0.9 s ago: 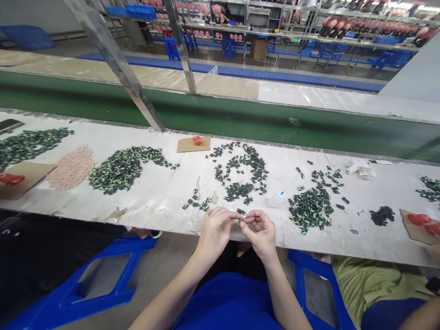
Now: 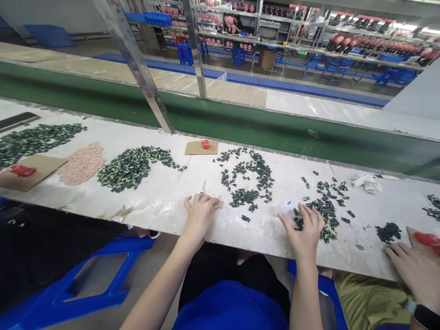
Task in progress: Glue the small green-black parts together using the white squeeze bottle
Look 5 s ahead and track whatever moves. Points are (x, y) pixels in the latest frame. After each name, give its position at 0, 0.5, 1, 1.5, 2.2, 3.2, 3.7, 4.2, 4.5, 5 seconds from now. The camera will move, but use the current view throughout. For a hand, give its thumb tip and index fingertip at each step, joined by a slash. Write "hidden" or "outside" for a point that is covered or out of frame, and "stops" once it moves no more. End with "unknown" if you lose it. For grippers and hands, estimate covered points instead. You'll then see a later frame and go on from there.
white squeeze bottle with blue tip: (283, 209) (284, 215) (260, 221) (255, 220) (255, 220) (288, 212) (283, 206) stops
small green-black part: hidden (235, 217) (233, 220) (233, 221) (234, 221) (232, 220) (232, 220) (233, 216) (243, 219) (245, 224)
left hand: (218, 201)/(220, 204) (233, 216)/(235, 217) (231, 222)/(234, 217) (231, 222)/(231, 215) (231, 222)/(231, 217) (231, 222)/(232, 217) (229, 221)/(233, 220) (229, 216)/(233, 215) (236, 217)/(243, 217) (237, 218)/(246, 221)
right hand: (283, 214)/(295, 207) (278, 218)/(286, 217) (260, 217)/(262, 225) (256, 215)/(257, 223) (257, 214)/(258, 223) (278, 210)/(295, 210) (264, 214)/(261, 209) (255, 214)/(254, 216) (249, 219)/(247, 221) (247, 224)/(248, 224)

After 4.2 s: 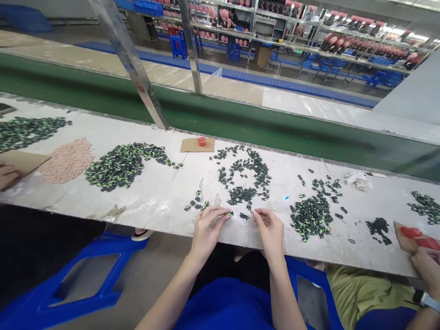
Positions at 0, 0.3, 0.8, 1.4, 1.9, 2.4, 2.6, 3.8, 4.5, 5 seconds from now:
white squeeze bottle with blue tip: (280, 204) (280, 204) (280, 204) (280, 204) (280, 204) (280, 204) (280, 207) (257, 218) (257, 219) (271, 213)
small green-black part: (231, 214) (241, 217) (244, 221) (250, 226) (305, 225) hidden hidden hidden hidden hidden
left hand: (227, 214)/(231, 212) (234, 214)/(241, 214) (236, 215)/(244, 219) (241, 220)/(251, 225) (219, 212)/(225, 207) (198, 204)/(212, 205) (208, 202)/(214, 206) (231, 219)/(232, 215) stops
right hand: (253, 211)/(252, 214) (247, 216)/(246, 219) (246, 221)/(247, 222) (250, 227)/(255, 220) (301, 221)/(303, 220) (273, 205)/(280, 200) (272, 210)/(280, 206) (256, 213)/(254, 219) (257, 213)/(257, 221) (272, 212)/(273, 214)

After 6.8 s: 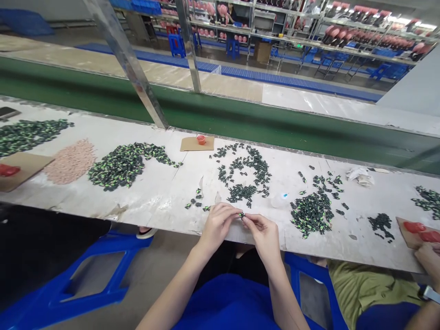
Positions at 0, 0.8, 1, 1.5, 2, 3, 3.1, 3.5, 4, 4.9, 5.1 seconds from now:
white squeeze bottle with blue tip: (279, 201) (279, 201) (279, 201) (279, 201) (279, 201) (278, 204) (274, 207) (262, 214) (252, 214) stops
small green-black part: (241, 215) (243, 224) (243, 226) (244, 222) (247, 223) hidden hidden hidden hidden hidden hidden
left hand: (236, 214)/(243, 213) (236, 218)/(244, 223) (236, 221)/(244, 226) (236, 217)/(246, 222) (237, 219)/(249, 225) (216, 209)/(219, 212) (224, 213)/(225, 215) stops
right hand: (243, 218)/(242, 217) (244, 224)/(246, 230) (244, 227)/(248, 233) (246, 225)/(245, 226) (247, 226)/(246, 228) (269, 207)/(277, 203) (267, 211)/(274, 207) (260, 212)/(258, 214) (251, 209)/(250, 216) stops

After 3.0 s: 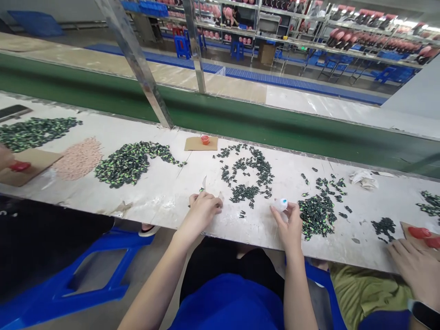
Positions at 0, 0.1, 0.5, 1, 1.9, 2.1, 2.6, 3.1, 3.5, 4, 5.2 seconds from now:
white squeeze bottle with blue tip: (280, 205) (277, 208) (265, 214) (255, 214) (255, 214) (255, 215) (256, 215) (284, 204) (281, 202) stops
small green-black part: hidden hidden (230, 214) (232, 215) (232, 215) (232, 216) (232, 215) (231, 215) (231, 213) (229, 213) (242, 216)
left hand: (218, 208)/(222, 212) (227, 213)/(227, 215) (227, 216)/(230, 213) (227, 214)/(230, 214) (227, 214)/(230, 215) (227, 215)/(230, 215) (227, 215)/(229, 215) (228, 215)/(231, 212) (226, 212)/(231, 213) (224, 213)/(229, 213) (236, 217)/(242, 217)
right hand: (272, 208)/(280, 205) (270, 212)/(276, 208) (263, 213)/(261, 215) (254, 209)/(253, 216) (254, 209)/(254, 216) (254, 209)/(253, 216) (257, 209)/(257, 218) (277, 205)/(292, 207) (262, 216)/(254, 215) (244, 213)/(237, 214) (245, 217)/(243, 217)

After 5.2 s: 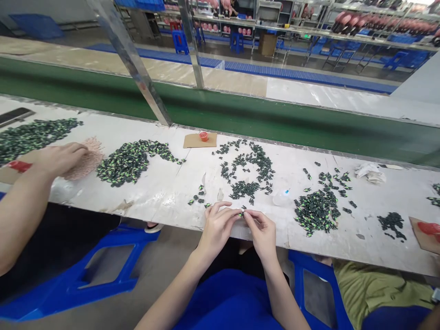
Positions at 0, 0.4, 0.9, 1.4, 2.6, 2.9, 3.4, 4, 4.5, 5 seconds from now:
white squeeze bottle with blue tip: (281, 198) (281, 198) (281, 198) (281, 198) (281, 213) (268, 212) (256, 210) (256, 210) (256, 210) (262, 211)
small green-black part: (242, 213) (243, 216) (246, 219) (265, 232) hidden hidden hidden hidden hidden hidden
small black piece: (243, 212) (244, 216) (247, 219) (266, 232) hidden hidden hidden hidden hidden hidden
left hand: (235, 214)/(242, 213) (236, 214)/(243, 214) (238, 214)/(246, 218) (258, 231)/(267, 228) (238, 216)/(231, 211) (230, 215)/(232, 209) (234, 214)/(234, 207) (234, 214)/(233, 209) (234, 214)/(234, 211) (234, 214)/(233, 213)
right hand: (245, 214)/(243, 214) (247, 217)/(245, 218) (247, 220)/(256, 218) (267, 230)/(272, 231) (276, 212)/(279, 214) (267, 206)/(268, 214) (256, 206)/(257, 213) (256, 206)/(256, 211) (255, 206)/(256, 214) (263, 206)/(263, 212)

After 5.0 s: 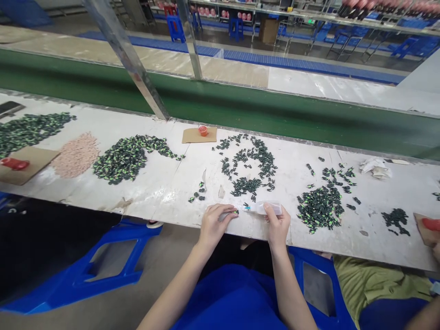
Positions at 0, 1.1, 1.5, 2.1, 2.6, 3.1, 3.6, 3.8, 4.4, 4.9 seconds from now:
white squeeze bottle with blue tip: (265, 209) (283, 197) (283, 197) (283, 197) (283, 197) (283, 197) (283, 197) (283, 197) (283, 197) (285, 204)
small green-black part: (236, 212) (231, 208) (233, 206) (251, 211) (250, 217) (249, 219) (250, 223) (250, 223) hidden hidden
left hand: (236, 212)/(235, 211) (226, 208)/(231, 206) (230, 207)/(234, 203) (243, 212)/(251, 209) (241, 213)/(251, 216) (242, 215)/(250, 219) (241, 218)/(251, 222) (243, 221)/(253, 224) (201, 184)/(201, 182) (224, 201)/(232, 201)
right hand: (266, 204)/(266, 210) (246, 205)/(240, 206) (253, 206)/(247, 203) (254, 214)/(250, 209) (253, 220)/(250, 215) (252, 221)/(257, 206) (250, 223)/(254, 211) (251, 225)/(250, 220) (299, 210)/(309, 202) (275, 205)/(285, 205)

